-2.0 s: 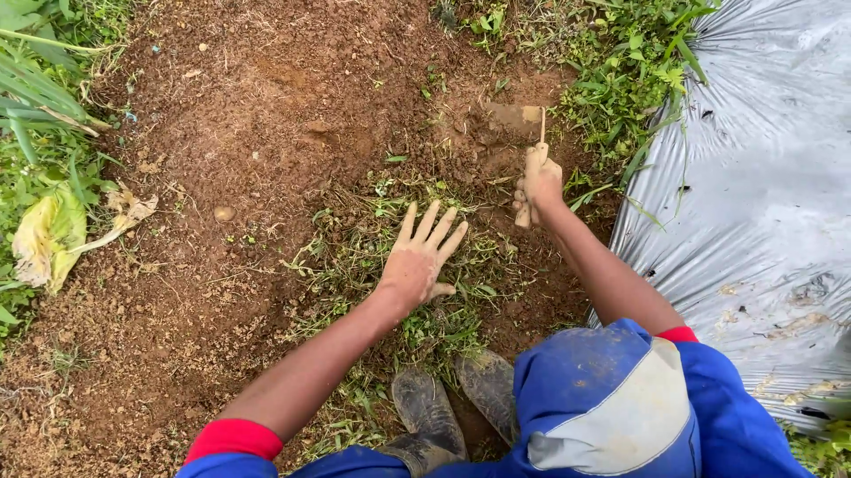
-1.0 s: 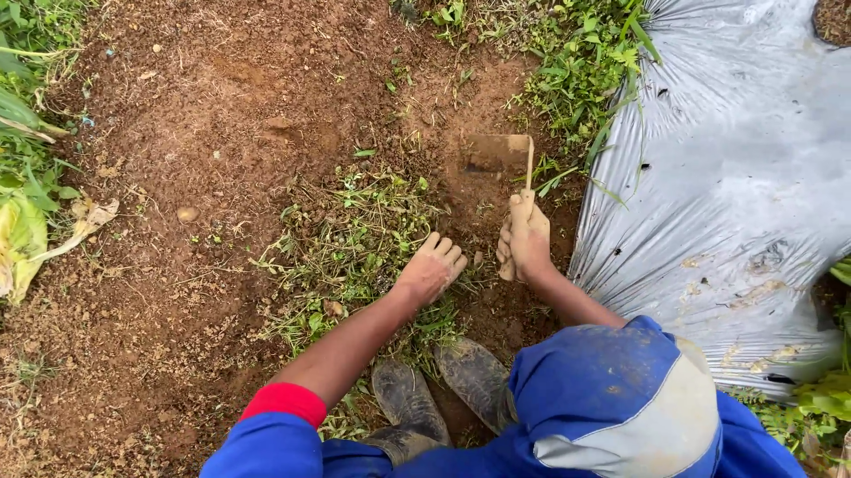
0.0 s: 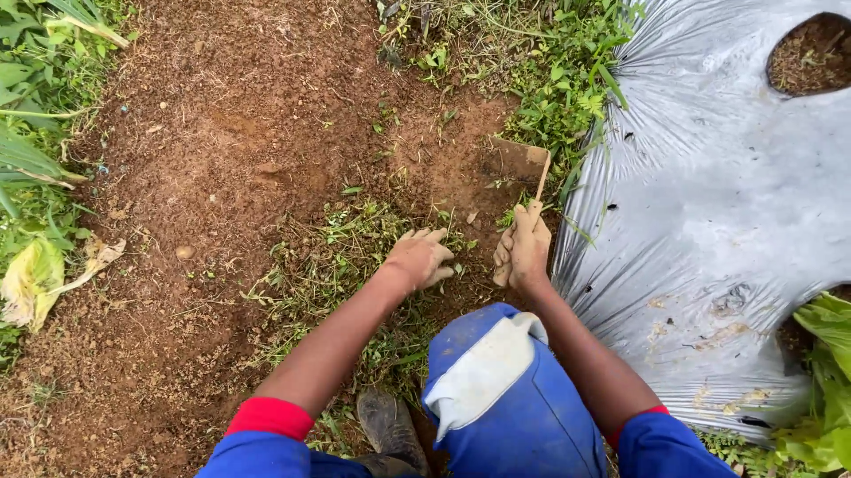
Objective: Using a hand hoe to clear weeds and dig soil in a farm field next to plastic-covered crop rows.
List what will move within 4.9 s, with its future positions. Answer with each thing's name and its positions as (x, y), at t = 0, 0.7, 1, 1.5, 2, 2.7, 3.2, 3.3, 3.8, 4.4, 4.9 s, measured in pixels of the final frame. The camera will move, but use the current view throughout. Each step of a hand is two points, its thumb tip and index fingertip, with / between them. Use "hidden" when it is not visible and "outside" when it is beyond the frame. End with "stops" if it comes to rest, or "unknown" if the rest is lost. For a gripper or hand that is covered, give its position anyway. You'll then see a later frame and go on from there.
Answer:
hand hoe with wooden handle: (532, 186) (516, 89) outside (521, 188) (461, 253) (469, 254) (510, 267) (511, 267) (522, 269) (529, 267) (528, 270)
left hand: (455, 275)/(450, 259) (461, 63)/(457, 43) outside (512, 114)/(513, 113) (579, 173)/(542, 173) (581, 216)/(531, 217) (554, 230)/(544, 230) (554, 230)/(548, 233) (555, 170)/(541, 198) (562, 194)/(549, 201) (612, 181)/(574, 173)
right hand: (517, 206)/(514, 225) (503, 145)/(499, 171) (622, 40)/(594, 75) (483, 197)/(474, 210) (435, 256)/(439, 275) (450, 254)/(442, 269) (476, 268)/(459, 280) (476, 268)/(460, 280) (478, 263)/(461, 279) (484, 263)/(466, 276) (485, 261)/(469, 276)

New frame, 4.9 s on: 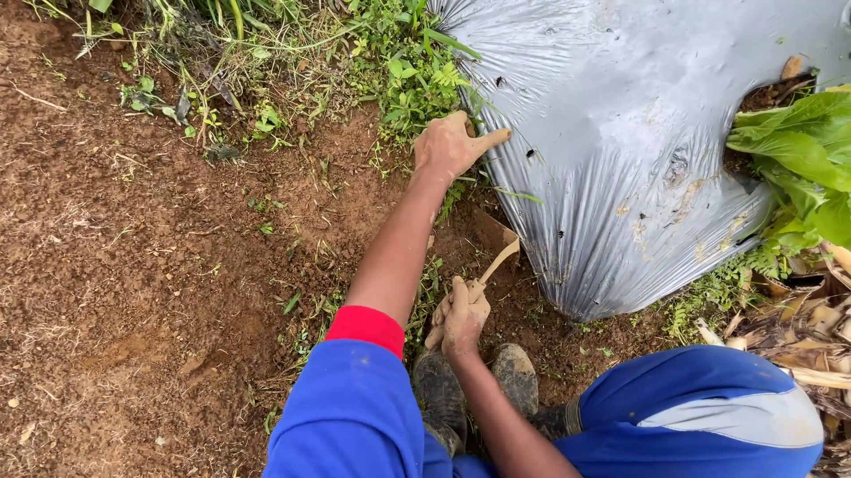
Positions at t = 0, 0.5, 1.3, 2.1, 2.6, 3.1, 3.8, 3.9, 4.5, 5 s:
hand hoe with wooden handle: (496, 256) (496, 256) (496, 256) (496, 254) (494, 248) (489, 190) (528, 238) (500, 208) (479, 194) (507, 197)
left hand: (508, 134)/(468, 144) (480, 142)/(455, 137) (480, 121)/(451, 122) (492, 111)/(474, 93) (486, 86)/(483, 75) (494, 105)/(476, 77) (482, 101)/(476, 16) (482, 104)/(476, 18) (465, 99)/(474, 18) (471, 82)/(465, 65)
right hand: (454, 276)/(452, 300) (456, 276)/(453, 298) (454, 276)/(451, 300) (455, 280)/(454, 300) (455, 266)/(461, 294) (445, 219)/(453, 242) (453, 248)/(456, 264) (443, 237)/(449, 249) (437, 238)/(448, 247) (450, 234)/(455, 254)

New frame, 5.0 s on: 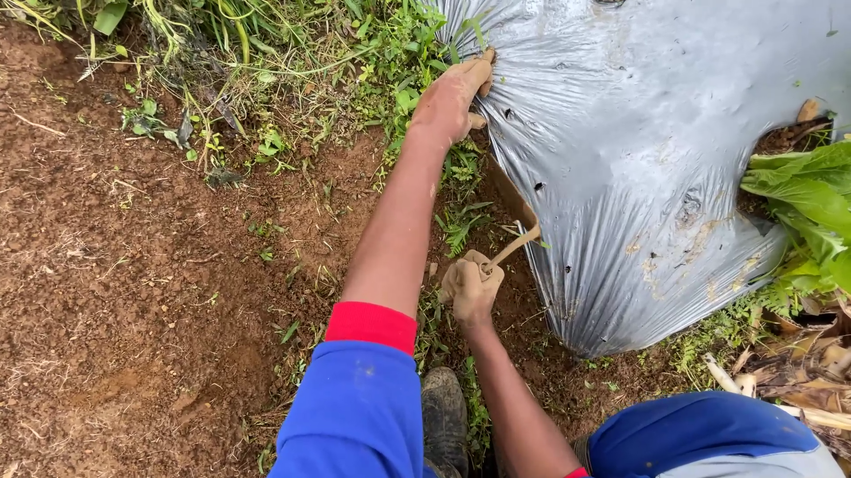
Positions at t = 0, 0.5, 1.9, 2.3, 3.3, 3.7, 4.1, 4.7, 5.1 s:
hand hoe with wooden handle: (519, 231) (515, 239) (535, 262) (538, 255) (497, 248) (480, 215) (480, 213) (498, 225) (490, 260)
left hand: (485, 116)/(481, 101) (484, 109)/(473, 99) (483, 118)/(479, 108) (479, 124)/(479, 112) (471, 124)/(478, 115) (476, 95)/(470, 110) (478, 90)/(471, 111) (475, 98)/(474, 114) (466, 116)/(469, 114)
right hand: (459, 266)/(465, 288) (447, 263)/(457, 277) (458, 269)/(462, 288) (462, 277)/(472, 294) (453, 288)/(460, 309) (445, 252)/(454, 269) (444, 253)/(459, 267) (458, 268)/(466, 287) (450, 297)/(462, 306)

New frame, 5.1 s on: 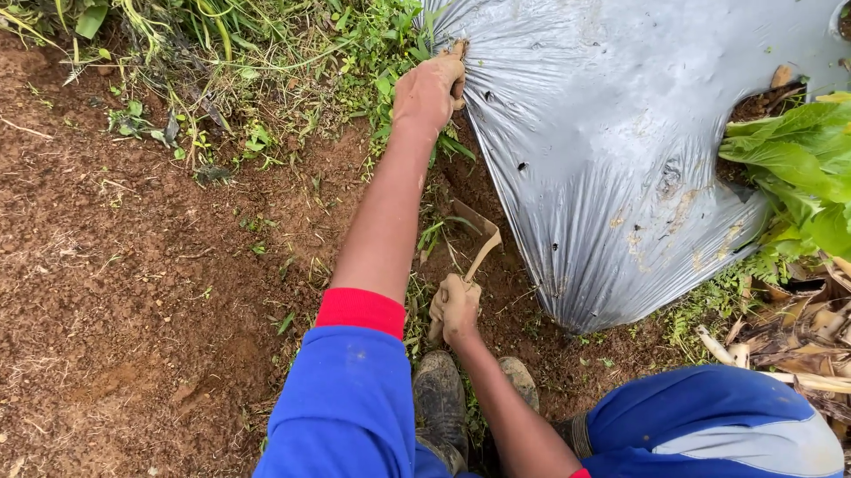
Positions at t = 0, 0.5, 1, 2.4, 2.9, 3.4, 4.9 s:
hand hoe with wooden handle: (481, 246) (487, 235) (491, 263) (426, 164) (437, 190) (427, 252) (418, 277)
left hand: (448, 102)/(450, 99) (458, 84)/(473, 60) (471, 139)/(465, 129) (408, 232)/(416, 209) (406, 233)/(414, 216) (393, 291)/(402, 287) (394, 291)/(393, 296)
right hand: (444, 284)/(456, 292) (443, 275)/(455, 292) (443, 295)/(448, 311) (426, 178)/(424, 182) (445, 218)/(449, 231) (429, 288)/(425, 304) (417, 305)/(413, 322)

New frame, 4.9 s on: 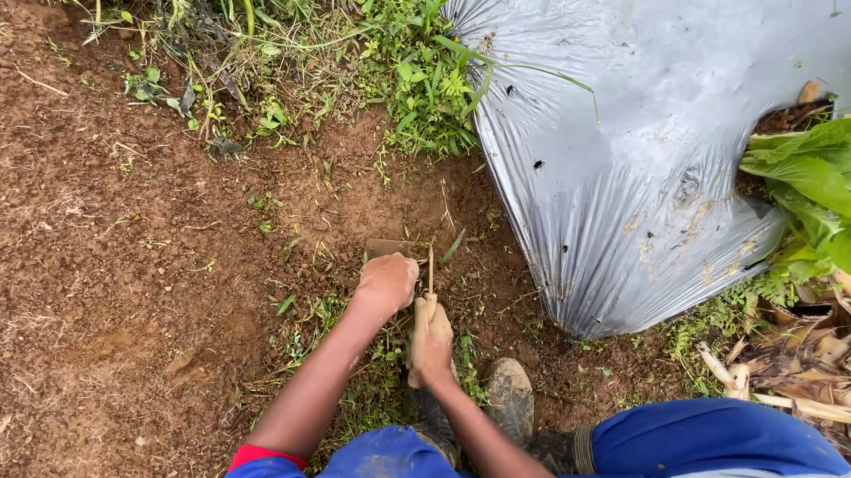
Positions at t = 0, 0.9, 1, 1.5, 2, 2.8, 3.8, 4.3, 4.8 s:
hand hoe with wooden handle: (424, 270) (453, 253) (453, 255) (462, 223) (478, 204) (469, 119) (494, 143) (468, 141) (483, 161)
left hand: (398, 282)/(396, 287) (469, 193)/(450, 162) (507, 156)/(464, 157) (515, 116)/(470, 111) (571, 126)/(511, 116) (609, 133)/(544, 109) stops
right hand: (421, 297)/(415, 314) (436, 271)/(432, 294) (427, 277)/(432, 293) (450, 238)/(457, 257) (446, 208)/(444, 230) (432, 164)/(432, 186) (444, 177)/(443, 200) (429, 186)/(436, 207) (434, 186)/(438, 211)

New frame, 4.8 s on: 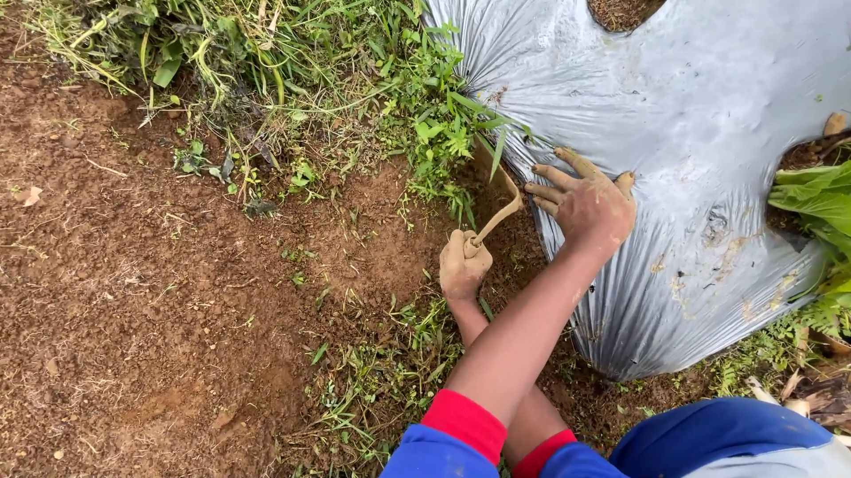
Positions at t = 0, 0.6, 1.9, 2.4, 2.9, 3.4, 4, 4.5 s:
hand hoe with wooden handle: (503, 204) (483, 198) (466, 145) (469, 142) (463, 140) (436, 134) (458, 206) (396, 80)
right hand: (455, 230)/(461, 255) (448, 240)/(454, 254) (438, 198)/(437, 212) (445, 195)/(444, 211) (435, 197)/(434, 212) (428, 177)/(430, 195) (445, 239)/(455, 256) (413, 134)/(409, 154)

